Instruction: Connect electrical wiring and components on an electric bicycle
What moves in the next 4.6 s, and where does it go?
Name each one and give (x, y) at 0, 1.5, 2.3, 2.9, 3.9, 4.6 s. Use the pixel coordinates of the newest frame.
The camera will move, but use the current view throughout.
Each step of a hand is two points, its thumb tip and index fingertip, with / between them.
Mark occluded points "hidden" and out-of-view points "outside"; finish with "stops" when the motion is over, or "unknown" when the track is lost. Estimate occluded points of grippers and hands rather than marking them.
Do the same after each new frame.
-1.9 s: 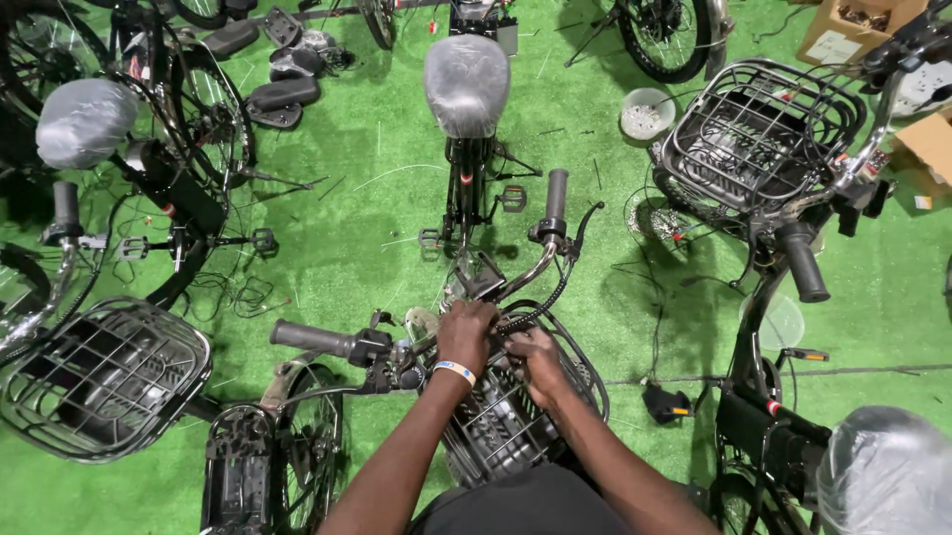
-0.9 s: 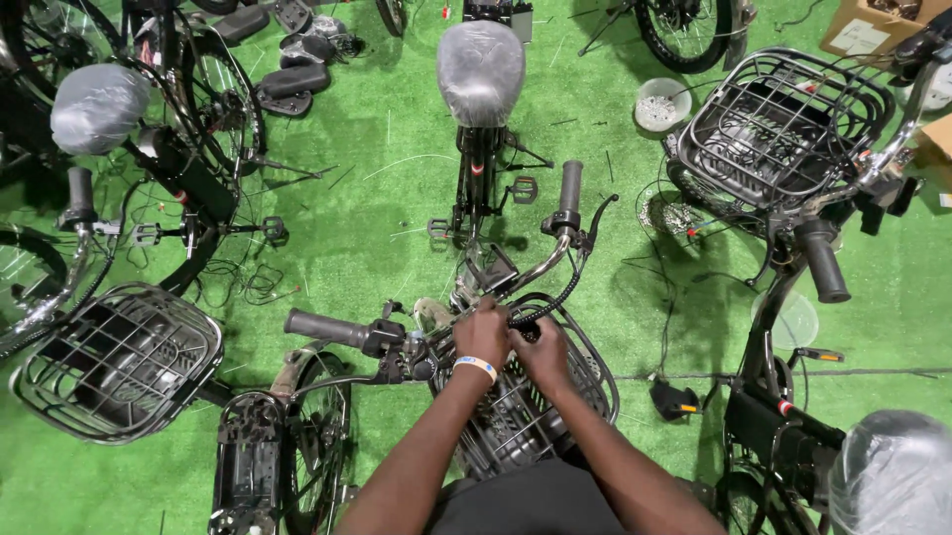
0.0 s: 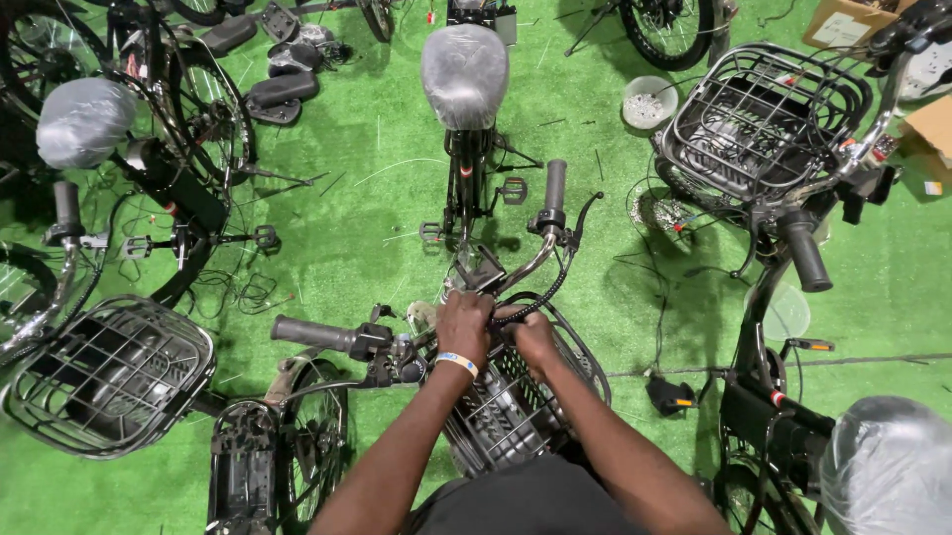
left hand: (478, 330)/(487, 311) (496, 321)/(496, 320) (486, 310)/(496, 299) (494, 322)/(499, 303) (490, 345)/(489, 333) (484, 325)/(491, 315)

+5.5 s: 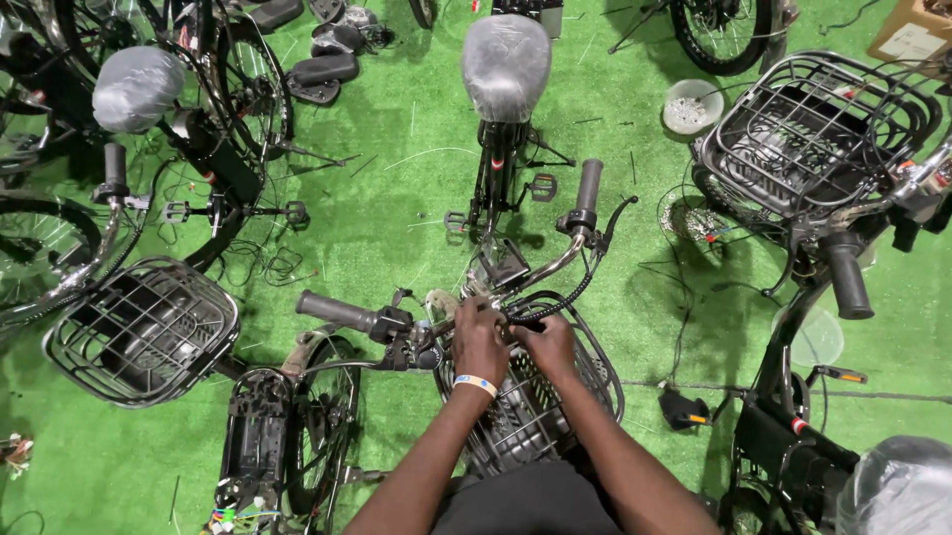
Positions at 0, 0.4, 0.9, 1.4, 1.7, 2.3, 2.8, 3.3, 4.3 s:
left hand: (498, 334)/(504, 328) (503, 332)/(502, 314) (484, 326)/(499, 311) (496, 324)/(493, 311) (516, 352)/(521, 345) (511, 336)/(501, 324) (491, 324)/(497, 329) (492, 324)/(504, 333) (498, 333)/(501, 328)
right hand: (522, 331)/(526, 331) (515, 320)/(516, 313) (517, 338)/(505, 315) (525, 339)/(509, 313) (509, 337)/(502, 311) (522, 341)/(502, 315) (520, 346)/(512, 312) (510, 331)/(503, 308) (514, 331)/(514, 325)

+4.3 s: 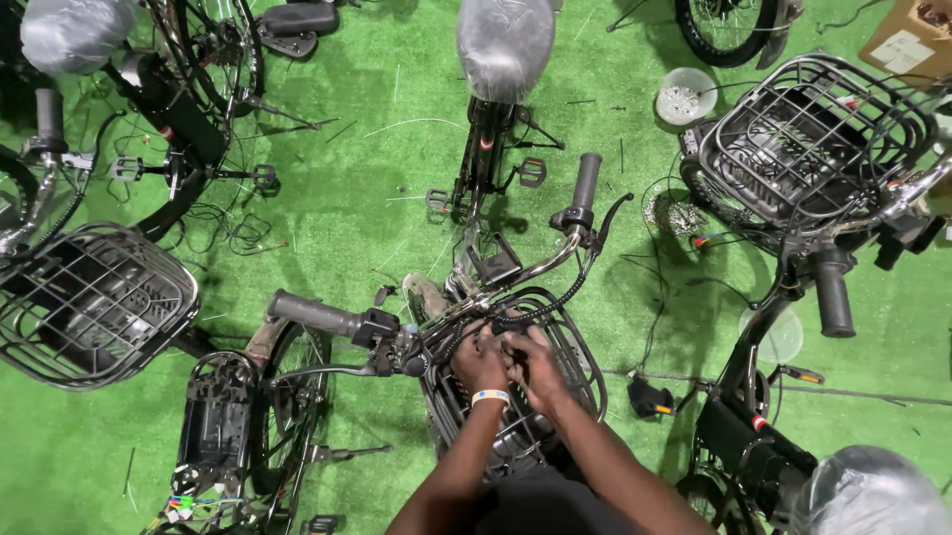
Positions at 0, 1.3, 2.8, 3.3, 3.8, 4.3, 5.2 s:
right hand: (504, 332)/(503, 324) (486, 334)/(482, 330) (498, 324)/(498, 306) (489, 318)/(491, 303) (491, 323)/(496, 312) (483, 323)/(483, 323) (488, 327)/(489, 318)

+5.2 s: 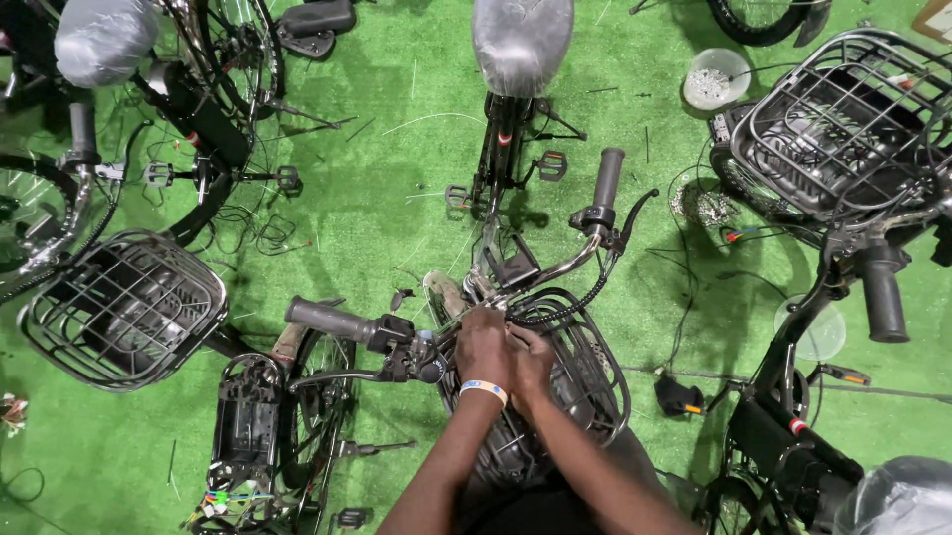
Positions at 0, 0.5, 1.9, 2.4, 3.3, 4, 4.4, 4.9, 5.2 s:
left hand: (504, 333)/(503, 315) (504, 348)/(505, 325) (511, 348)/(501, 326) (498, 338)/(507, 324) (507, 344)/(507, 332) (503, 352)/(507, 329) (507, 358)/(502, 333) (486, 394)/(473, 383) (467, 370)/(458, 386)
right hand: (504, 337)/(505, 326) (493, 344)/(490, 333) (517, 330)/(525, 336) (531, 345)/(539, 330) (516, 333)/(516, 311) (520, 344)/(524, 315) (520, 334)/(515, 312) (564, 327)/(574, 315) (561, 317)/(558, 312)

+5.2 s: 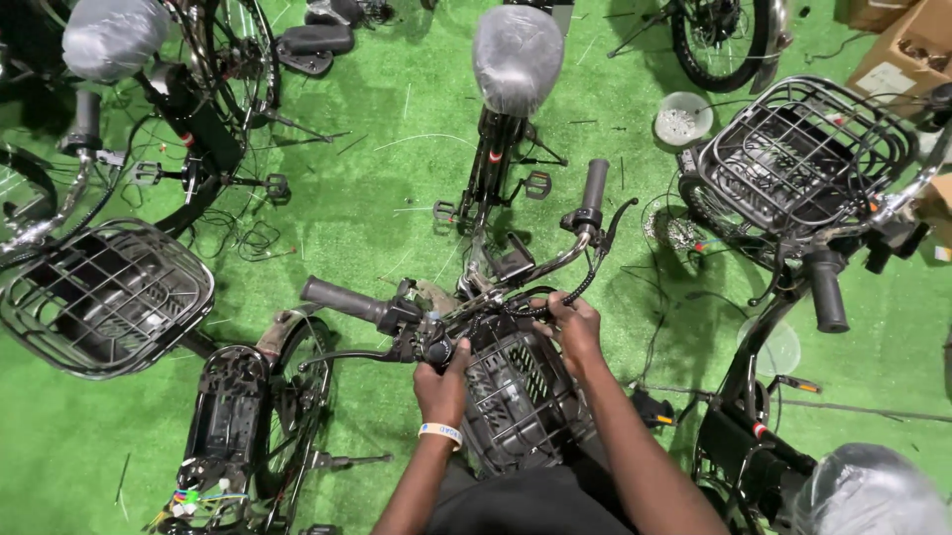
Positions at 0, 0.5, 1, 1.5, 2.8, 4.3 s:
electric bicycle handlebar with front basket: (485, 302) (484, 297) (487, 295) (443, 304) (434, 299) (392, 289)
left hand: (465, 344)/(455, 362) (483, 373)/(473, 375) (445, 324)/(433, 313) (385, 287)/(378, 279) (372, 287)/(371, 280) (328, 261)/(332, 240)
right hand: (552, 298)/(549, 295) (577, 293)/(575, 286) (596, 276)/(578, 279) (560, 317)/(536, 326) (504, 293)/(524, 284) (455, 307)/(474, 299)

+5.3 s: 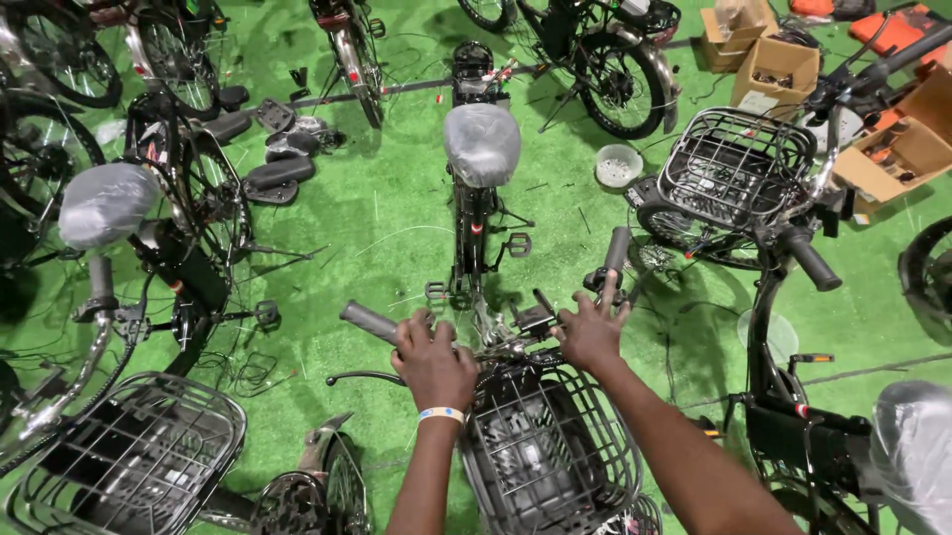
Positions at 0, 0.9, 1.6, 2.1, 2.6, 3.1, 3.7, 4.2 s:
electric bicycle handlebar with front basket: (503, 348) (529, 353) (533, 340) (534, 360) (532, 350) (519, 335) (586, 367) hidden
left hand: (459, 351)/(451, 343) (549, 428)/(512, 374) (555, 429)/(543, 373) (512, 424)/(508, 377) (531, 428)/(518, 372) (505, 446)/(494, 412) outside outside
right hand: (554, 330)/(564, 321) (554, 350)/(563, 320) (575, 373)/(563, 369) (528, 445)/(532, 395) (538, 397)/(536, 384) (546, 400)/(549, 369) (684, 509)/(678, 505) outside

